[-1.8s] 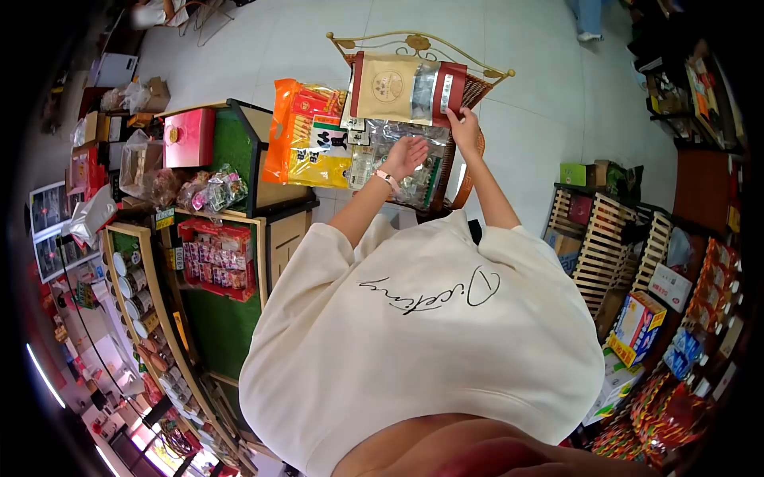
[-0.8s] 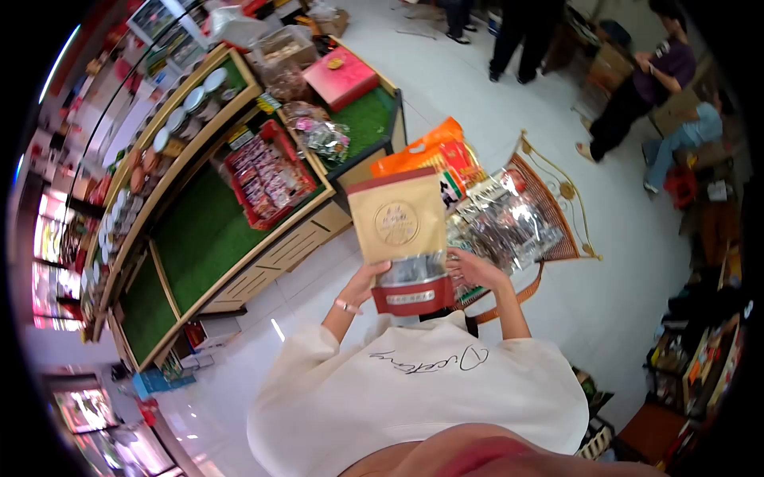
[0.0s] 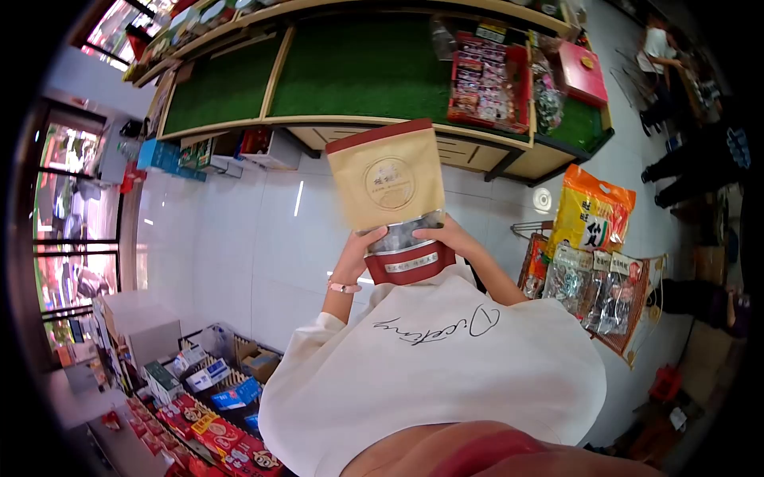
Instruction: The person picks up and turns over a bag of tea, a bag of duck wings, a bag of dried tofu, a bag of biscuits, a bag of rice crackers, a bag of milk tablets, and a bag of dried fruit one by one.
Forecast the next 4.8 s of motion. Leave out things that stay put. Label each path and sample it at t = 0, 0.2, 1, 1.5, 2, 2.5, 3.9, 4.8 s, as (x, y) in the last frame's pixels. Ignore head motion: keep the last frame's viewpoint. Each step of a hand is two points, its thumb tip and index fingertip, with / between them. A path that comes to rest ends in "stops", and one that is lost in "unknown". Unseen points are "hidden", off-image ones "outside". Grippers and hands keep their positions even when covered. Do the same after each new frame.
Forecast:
tan and dark red stand-up pouch: (393, 203) (380, 175) (310, 65) (293, 68) (291, 84) stops
left hand: (383, 230)/(383, 216) (368, 195)/(369, 185) (287, 67)/(291, 71) (270, 74)/(274, 75) (273, 88)/(279, 89) (281, 104)/(282, 105) (478, 256)/(473, 262) (600, 293)/(595, 299)
right hand: (416, 235)/(413, 214) (398, 201)/(396, 187) (313, 70)/(320, 71) (287, 71)/(292, 72) (288, 83)/(299, 86) (311, 93)/(316, 93) (452, 280)/(457, 281) (602, 330)/(598, 337)

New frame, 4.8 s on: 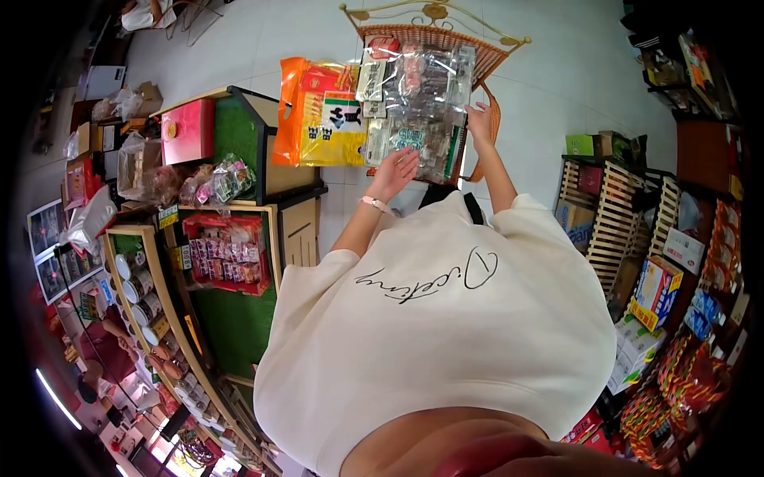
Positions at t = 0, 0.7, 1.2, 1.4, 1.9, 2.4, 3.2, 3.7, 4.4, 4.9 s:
clear bag of duck wings with cream and red label: (418, 76) (422, 80) (391, 130) (376, 188) (395, 358) (401, 400) (316, 435) (293, 435) (258, 399) (257, 365)
left hand: (400, 152)/(410, 149) (422, 91)/(429, 91) (399, 160)/(402, 154) (389, 220)/(389, 211) (418, 367)/(413, 360) (420, 406)/(414, 398) (333, 436)/(330, 430) (306, 442)/(304, 436) (266, 408)/(266, 401) (271, 371)/(272, 367)
right hand: (462, 107)/(474, 105) (451, 128)/(451, 118) (450, 105)/(438, 114) (415, 182)/(406, 173) (422, 350)/(414, 338) (413, 389)/(404, 381) (321, 430)/(317, 426) (298, 430)/(296, 426) (265, 393)/(266, 388) (264, 366)/(265, 355)

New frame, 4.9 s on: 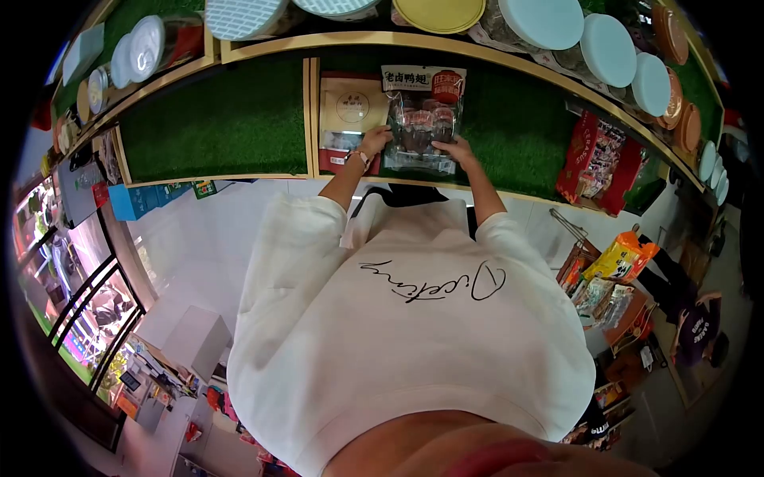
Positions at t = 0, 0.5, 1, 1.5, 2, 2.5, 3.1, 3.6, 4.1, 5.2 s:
left hand: (391, 136)/(391, 129) (378, 157)/(378, 150) (376, 174)/(378, 175) (419, 227)/(422, 226) (490, 288)/(489, 286) (529, 308)/(527, 305) (583, 278)/(580, 275) (603, 303)/(601, 302) (616, 312)/(611, 308) (617, 319)/(615, 314)
right hand: (433, 144)/(442, 138) (436, 150)/(447, 140) (463, 189)/(465, 182) (452, 282)/(458, 279) (473, 335)/(477, 334) (493, 347)/(496, 345) (546, 333)/(548, 332) (581, 325)/(581, 324) (609, 335)/(607, 336) (607, 337)/(606, 329)

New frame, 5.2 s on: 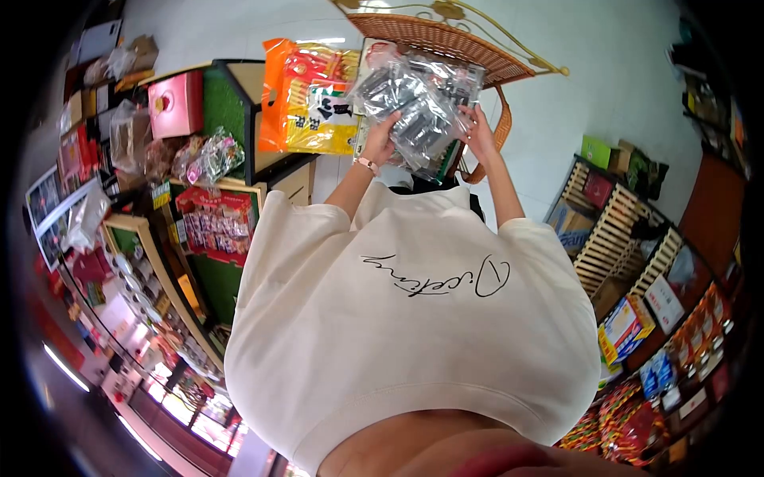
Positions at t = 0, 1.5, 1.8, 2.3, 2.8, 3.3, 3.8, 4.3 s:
clear bag of dark dried tofu strips: (408, 110) (362, 367) (339, 387) (337, 394) (335, 409) (329, 414) (329, 423) (330, 429)
left hand: (396, 115)/(399, 109) (367, 389)/(366, 386) (342, 406)/(343, 402) (339, 409)/(340, 406) (337, 421)/(339, 418) (331, 425)/(333, 422) (331, 430)/(332, 428) (332, 435)/(333, 433)
right hand: (480, 106)/(460, 108) (353, 382)/(348, 376) (328, 399)/(325, 394) (326, 404)/(325, 400) (328, 417)/(327, 413) (323, 420)/(323, 416) (322, 425)/(322, 422) (325, 431)/(325, 428)

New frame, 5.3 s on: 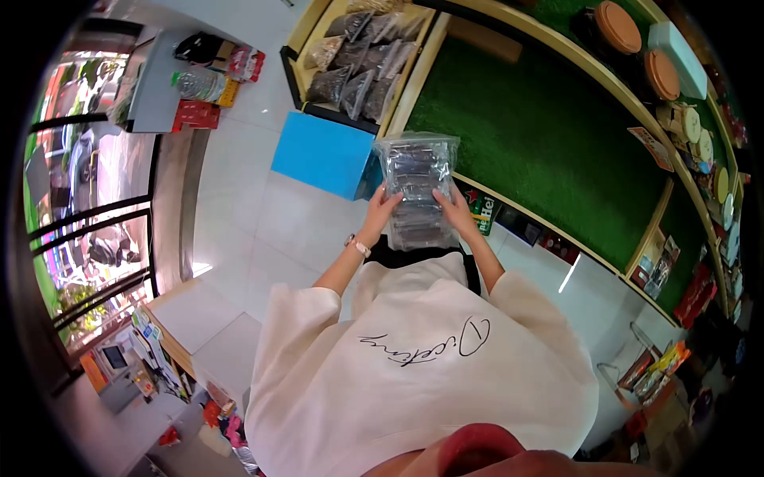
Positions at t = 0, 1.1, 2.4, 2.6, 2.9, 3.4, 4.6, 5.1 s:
clear bag of dark dried tofu strips: (419, 191) (440, 115) (446, 119) (446, 119) (446, 119) (446, 119) hidden hidden
left hand: (402, 196)/(398, 180) (409, 140)/(408, 132) (367, 177)/(366, 179) (406, 191)/(403, 191) (477, 246)/(474, 245) (498, 347)/(497, 343) (607, 355)/(605, 348) (627, 379)/(624, 376)
right hand: (436, 192)/(440, 176) (448, 137)/(460, 125) (442, 298)/(447, 290) (451, 317)/(456, 310) (454, 361)/(457, 357) (449, 369)/(448, 365) (541, 393)/(537, 391) (603, 405)/(601, 402)

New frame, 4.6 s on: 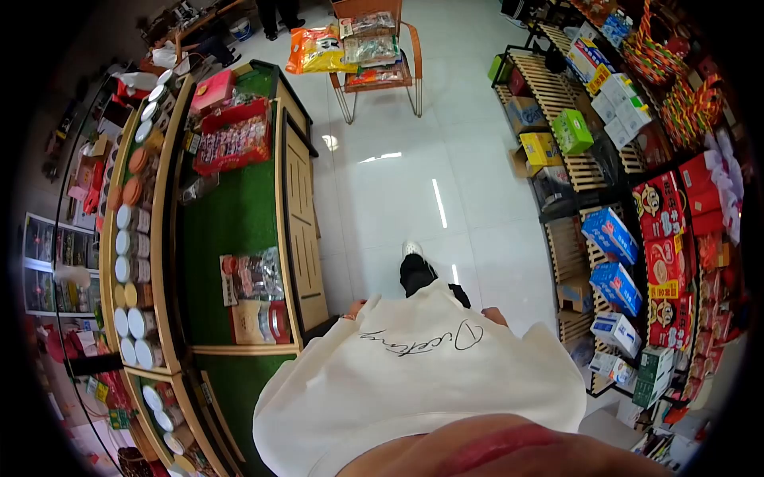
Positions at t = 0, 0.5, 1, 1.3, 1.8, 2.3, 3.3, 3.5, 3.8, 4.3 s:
clear bag of duck wings with cream and red label: (368, 24) (368, 24) (368, 24) (368, 24) (368, 24) (365, 24) (348, 22) (343, 18) (351, 33) (402, 80)
left hand: (370, 298)/(368, 300) (375, 178)/(377, 180) (337, 149)/(338, 154) (336, 86)/(339, 91) (352, 60)/(355, 64) (367, 23)/(370, 29) (347, 17)/(348, 21) (346, 8)/(344, 14) (357, 17)/(352, 25) (418, 55)/(412, 65)
right hand: (479, 310)/(480, 311) (438, 161)/(438, 162) (441, 127)/(443, 133) (409, 82)/(410, 87) (395, 47)/(396, 53) (380, 13)/(384, 19) (364, 1)/(362, 12) (358, 0)/(353, 9) (364, 12)/(355, 21) (395, 49)/(389, 63)

